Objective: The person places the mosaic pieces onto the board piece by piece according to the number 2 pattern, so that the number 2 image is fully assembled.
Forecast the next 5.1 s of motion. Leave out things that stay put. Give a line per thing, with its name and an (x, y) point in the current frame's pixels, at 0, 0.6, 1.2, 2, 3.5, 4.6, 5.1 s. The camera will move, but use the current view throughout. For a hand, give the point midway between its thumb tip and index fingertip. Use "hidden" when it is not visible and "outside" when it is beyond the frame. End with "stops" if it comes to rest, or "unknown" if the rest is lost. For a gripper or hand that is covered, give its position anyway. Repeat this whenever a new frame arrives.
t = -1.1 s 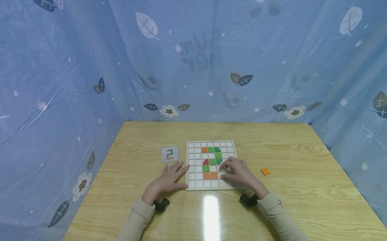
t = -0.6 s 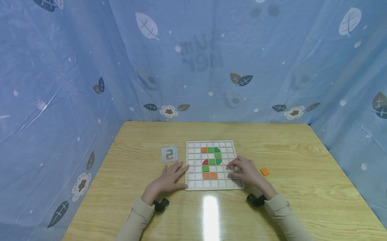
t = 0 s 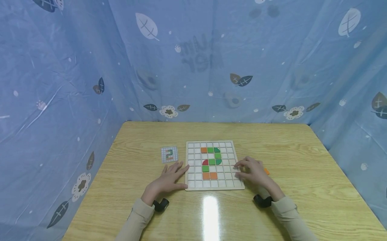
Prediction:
orange square mosaic tile: (266, 172) (266, 172) (266, 172) (265, 172) (254, 172) (234, 173) (227, 175)
right hand: (237, 172) (245, 172) (253, 173) (266, 174) (257, 173) (236, 175) (229, 177)

